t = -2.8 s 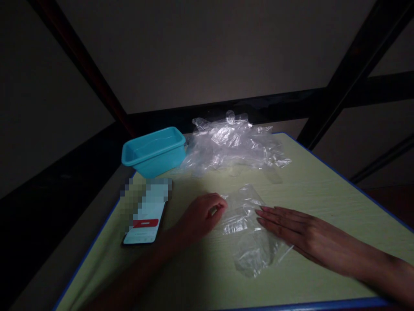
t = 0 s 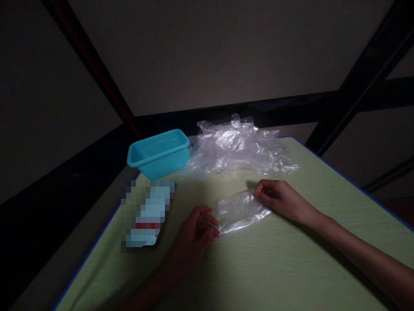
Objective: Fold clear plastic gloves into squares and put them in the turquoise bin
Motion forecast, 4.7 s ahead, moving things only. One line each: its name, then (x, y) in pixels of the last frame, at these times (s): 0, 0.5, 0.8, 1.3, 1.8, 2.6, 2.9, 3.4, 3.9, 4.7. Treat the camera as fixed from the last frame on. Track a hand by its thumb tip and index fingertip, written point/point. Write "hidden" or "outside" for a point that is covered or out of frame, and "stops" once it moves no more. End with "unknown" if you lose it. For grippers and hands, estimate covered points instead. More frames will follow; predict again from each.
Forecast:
left hand: (213, 229)/(212, 214) (212, 227)/(211, 215) (211, 226)/(210, 214) (214, 235)/(209, 215) (215, 237)/(214, 217) (212, 229)/(212, 214) (211, 232)/(214, 216) (214, 204)/(215, 203) (214, 201)/(214, 204) (220, 199)/(225, 195)
right hand: (254, 193)/(258, 200) (254, 194)/(255, 199) (253, 195)/(254, 197) (254, 195)/(252, 192) (255, 194)/(252, 189) (256, 196)/(250, 189) (257, 197)/(249, 190) (256, 197)/(248, 190) (256, 197)/(247, 189) (268, 193)/(257, 181)

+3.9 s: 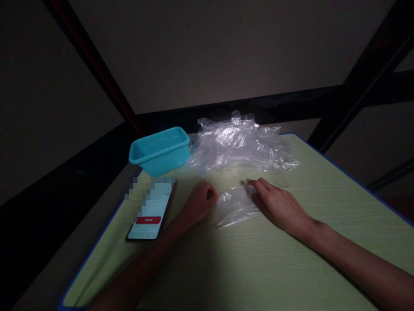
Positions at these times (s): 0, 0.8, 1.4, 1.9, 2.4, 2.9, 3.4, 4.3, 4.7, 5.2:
clear plastic glove: (237, 207) (243, 204) (249, 201) (247, 200) (243, 200) stops
left hand: (214, 197)/(214, 200) (219, 195)/(225, 191) (262, 224)/(254, 192) (264, 225)/(257, 195) (263, 225)/(259, 197) (269, 234)/(265, 203) (270, 239)/(272, 210) stops
right hand: (256, 193)/(247, 186) (267, 190)/(257, 178) (265, 182)/(259, 179) (264, 185)/(256, 184) (267, 182)/(259, 181) (264, 184)/(259, 183) (267, 180)/(261, 184) (262, 188)/(252, 186) (263, 187)/(253, 185) (264, 192)/(250, 188)

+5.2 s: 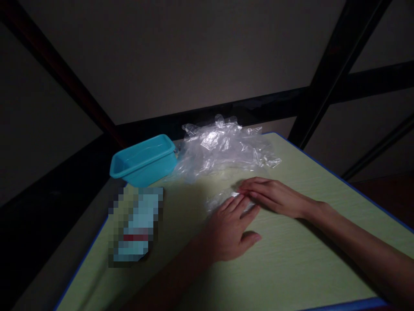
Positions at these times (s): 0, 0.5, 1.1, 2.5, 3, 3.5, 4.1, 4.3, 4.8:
clear plastic glove: (229, 202) (229, 201) (233, 201) (225, 208) (228, 206) (230, 206) (231, 205) (231, 203) (242, 205)
left hand: (261, 239)/(259, 208) (261, 239)/(259, 208) (235, 211)/(231, 191) (219, 222)/(213, 200) (221, 219)/(229, 220) (222, 224)/(227, 227) (224, 225)/(227, 227) (225, 226)/(227, 228) (242, 212)/(240, 200)
right hand: (249, 192)/(237, 190) (247, 193)/(236, 187) (247, 195)/(228, 187) (235, 213)/(226, 191) (235, 213)/(227, 192) (244, 214)/(232, 204) (255, 206)/(242, 207) (252, 202)/(245, 202) (255, 198)/(247, 201)

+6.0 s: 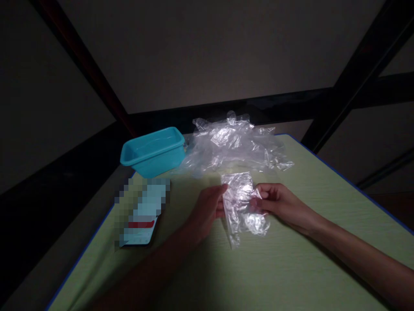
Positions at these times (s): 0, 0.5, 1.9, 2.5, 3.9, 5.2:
clear plastic glove: (243, 206) (242, 207) (245, 214) (243, 205) (252, 235) (241, 203)
left hand: (232, 185)/(234, 192) (230, 205)/(230, 206) (225, 201)/(227, 205) (224, 191)/(224, 197) (243, 211)/(236, 224) (229, 194)/(227, 205)
right hand: (246, 206)/(257, 206) (245, 201)/(256, 204) (251, 199)/(249, 201) (255, 193)/(250, 198) (242, 219)/(253, 225) (249, 194)/(243, 189)

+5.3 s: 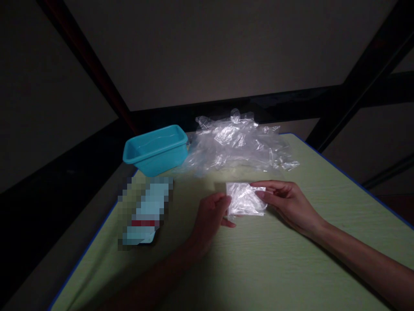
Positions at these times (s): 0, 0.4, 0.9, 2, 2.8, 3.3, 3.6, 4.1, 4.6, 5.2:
clear plastic glove: (246, 200) (245, 199) (245, 200) (248, 200) (243, 212) (239, 201) stops
right hand: (254, 193)/(249, 186) (252, 197)/(248, 184) (252, 199)/(248, 179) (254, 194)/(251, 191) (258, 216)/(238, 206) (257, 185)/(245, 170) (250, 205)/(240, 194) (246, 216)/(236, 197) (249, 221)/(234, 193) (248, 219)/(234, 194)

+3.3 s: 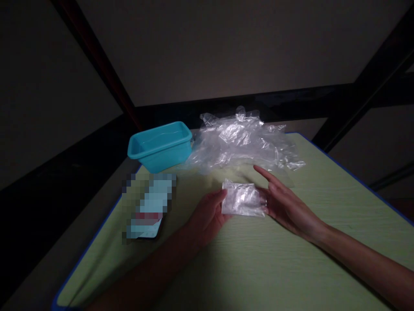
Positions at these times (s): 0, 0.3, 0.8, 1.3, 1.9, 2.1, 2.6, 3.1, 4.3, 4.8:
clear plastic glove: (244, 200) (245, 200) (245, 201) (244, 201) (243, 201) (245, 202) (247, 203) (251, 194) hidden hidden
left hand: (229, 190)/(235, 188) (234, 191)/(237, 190) (234, 191)/(239, 190) (231, 191)/(237, 189) (230, 191)/(236, 189) (232, 192)/(238, 190) (237, 202)/(243, 189) (235, 192)/(239, 182) (170, 145)/(168, 146) (160, 141)/(165, 141)
right hand: (263, 184)/(250, 168) (255, 204)/(246, 193) (251, 214)/(241, 195) (253, 220)/(239, 191) (253, 217)/(239, 192) (253, 214)/(239, 196) (252, 208)/(242, 194) (256, 202)/(247, 186) unknown

